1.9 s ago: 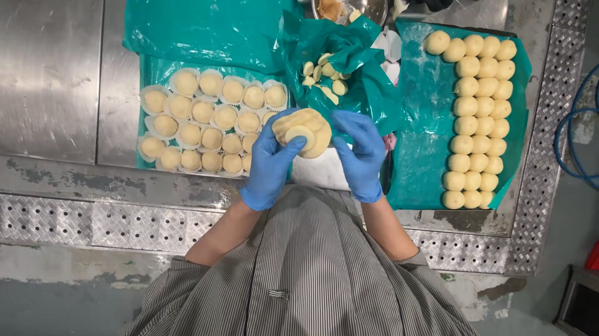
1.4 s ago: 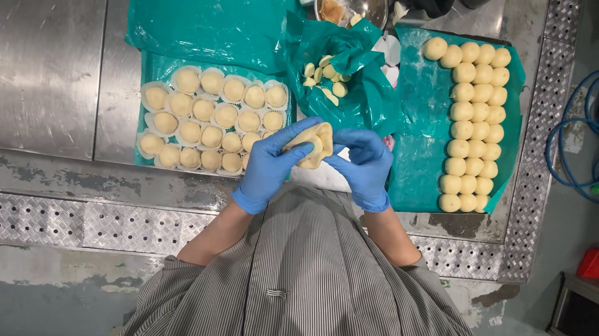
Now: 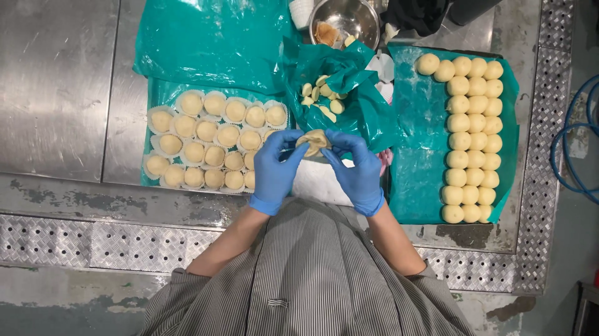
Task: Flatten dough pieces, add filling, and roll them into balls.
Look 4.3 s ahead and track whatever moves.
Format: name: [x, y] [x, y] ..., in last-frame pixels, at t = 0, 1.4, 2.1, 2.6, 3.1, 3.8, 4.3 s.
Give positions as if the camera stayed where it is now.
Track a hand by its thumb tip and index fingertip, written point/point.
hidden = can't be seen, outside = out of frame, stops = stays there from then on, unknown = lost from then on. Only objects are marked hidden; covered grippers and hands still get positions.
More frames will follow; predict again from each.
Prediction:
pale dough piece: [314, 142] [305, 166] [299, 171] [304, 158] [297, 153] [293, 137] [359, 139]
left hand: [306, 146]/[300, 129] [297, 140]/[314, 142] [299, 145]/[305, 126] [291, 129]/[303, 107] [289, 120]/[308, 128] [283, 122]/[290, 114] [295, 113]/[318, 82]
right hand: [323, 151]/[333, 141] [311, 163]/[312, 148] [304, 181]/[300, 167] [310, 155]/[310, 138] [308, 157]/[299, 140] [313, 159]/[315, 133] [324, 160]/[318, 151]

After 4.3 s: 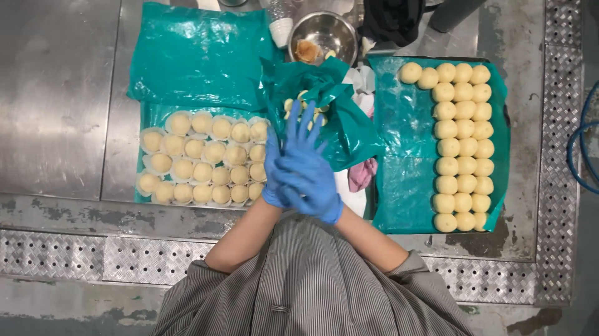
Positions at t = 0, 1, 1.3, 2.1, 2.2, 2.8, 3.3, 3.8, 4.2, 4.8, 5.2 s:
pale dough piece: [326, 155] [408, 159] [415, 153] [268, 159] [266, 160] [251, 141] [167, 126] [165, 103] stops
pale dough piece: [428, 78] [428, 78] [428, 78] [428, 78] [428, 78] [428, 78] [428, 78] [421, 62] [419, 73] [398, 156] [324, 171]
pale dough piece: [410, 73] [410, 73] [410, 73] [410, 73] [410, 73] [410, 73] [410, 73] [410, 73] [404, 56] [418, 78] [418, 78]
white paper baking cup: hidden hidden [360, 90] [261, 155] [259, 156] [253, 139] [168, 124] [165, 102] stops
left hand: [266, 132]/[291, 100] [353, 78]/[353, 77] [342, 92]/[338, 86] [250, 152]/[250, 151] [249, 152]/[248, 150] [240, 136]/[248, 129] [160, 119]/[159, 119] [285, 126]/[292, 115] [288, 149]/[297, 138] [289, 156]/[297, 147] [316, 175]/[320, 166]
right hand: [299, 175]/[291, 167] [429, 156]/[411, 139] [434, 150]/[411, 133] [262, 172]/[275, 148] [259, 173]/[270, 152] [263, 164]/[261, 133] [303, 170]/[304, 145] [424, 68]/[426, 54] [412, 80]/[422, 65] [391, 150]/[401, 144] [326, 183]/[327, 176]

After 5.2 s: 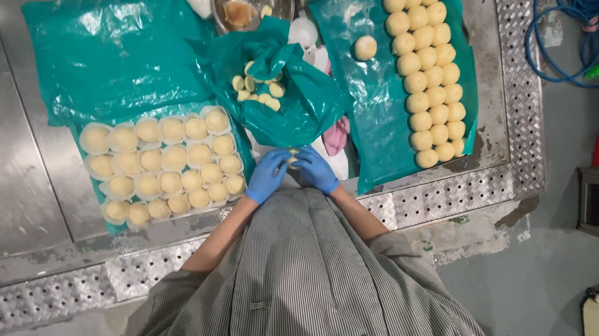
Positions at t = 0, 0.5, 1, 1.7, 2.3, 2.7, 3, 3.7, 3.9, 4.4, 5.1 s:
pale dough piece: [293, 158] [293, 163] [293, 164] [292, 154] [295, 154] [296, 155] [293, 155] [299, 146] [301, 144] [249, 137] [256, 136]
pale yellow filling disc: hidden hidden hidden hidden hidden hidden hidden hidden hidden [283, 88] [258, 136]
left hand: [285, 163]/[288, 153] [289, 168]/[288, 154] [287, 167]/[287, 143] [287, 179]/[291, 163] [291, 174]/[285, 149] [294, 160]/[291, 135] [293, 182]/[295, 162] [305, 143]/[305, 140] [301, 153]/[298, 147] [238, 140]/[242, 130] [258, 140]/[251, 121]
right hand: [299, 167]/[298, 161] [299, 168]/[299, 157] [300, 165]/[295, 146] [304, 180]/[294, 164] [308, 173]/[303, 155] [308, 163]/[299, 141] [316, 179]/[306, 157] [297, 97]/[286, 86] [277, 91]/[277, 85] [286, 91]/[287, 81] [272, 135]/[272, 124]

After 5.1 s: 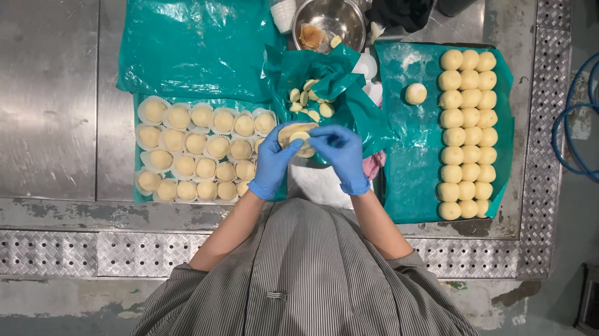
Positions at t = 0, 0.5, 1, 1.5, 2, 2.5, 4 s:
pale dough piece: [299, 138] [307, 149] [303, 147] [310, 136] [314, 143] [315, 148] [299, 142]
left hand: [299, 142]/[297, 124] [304, 147]/[307, 128] [299, 145]/[297, 113] [300, 140]/[302, 122] [303, 149]/[307, 126] [309, 156]/[307, 124] [286, 134]/[295, 116]
right hand: [312, 142]/[314, 132] [321, 155]/[323, 142] [315, 154]/[318, 146] [323, 148]/[326, 136] [321, 151]/[326, 135] [319, 156]/[323, 148] [307, 156]/[297, 148]

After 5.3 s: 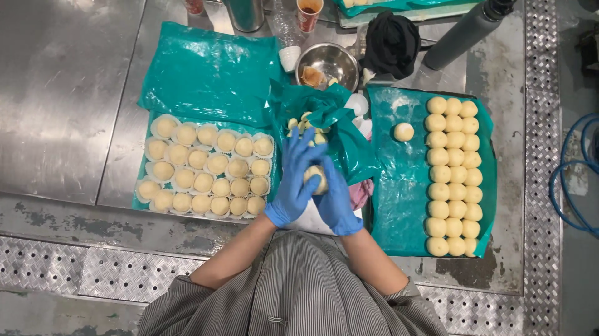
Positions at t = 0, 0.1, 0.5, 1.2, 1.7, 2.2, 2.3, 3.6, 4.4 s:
pale dough piece: [315, 179] [323, 182] [392, 164] [418, 159] [354, 138] [269, 176] [264, 176] [254, 118] [291, 95]
white paper baking cup: hidden hidden hidden [379, 85] [341, 135] [264, 168] [257, 168] [255, 120] [291, 95]
left hand: [319, 177]/[320, 142] [306, 163]/[304, 129] [376, 122]/[390, 117] [355, 98]/[365, 83] [325, 146]/[329, 132] [263, 159]/[278, 146] [261, 160]/[277, 149] [263, 123]/[257, 118] [271, 144]/[273, 135]
right hand: [322, 170]/[331, 148] [316, 176]/[312, 166] [387, 169]/[380, 154] [427, 167]/[409, 152] [343, 159]/[364, 128] [275, 191]/[284, 163] [271, 190]/[280, 163] [293, 177]/[297, 156] [431, 125]/[438, 122]

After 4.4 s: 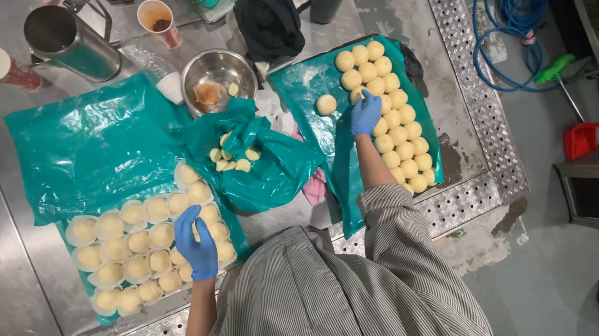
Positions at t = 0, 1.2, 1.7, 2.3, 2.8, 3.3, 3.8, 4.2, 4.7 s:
pale dough piece: [326, 105] [377, 168] [287, 200] [284, 204] [283, 199] [282, 194] [286, 195] [288, 194] [260, 204]
left hand: [207, 214]/[203, 204] [258, 219]/[259, 209] [278, 198]/[277, 191] [284, 218]/[282, 204] [281, 201]/[278, 185] [277, 220]/[278, 194] [284, 223]/[281, 204] [285, 186]/[285, 170] [304, 200]/[298, 193]
right hand: [359, 97]/[364, 91] [373, 177]/[371, 171] [289, 203]/[291, 185] [291, 214]/[287, 207] [284, 198]/[281, 190] [299, 211]/[287, 192] [299, 223]/[289, 203] [296, 228]/[287, 209] [290, 154]/[284, 143]

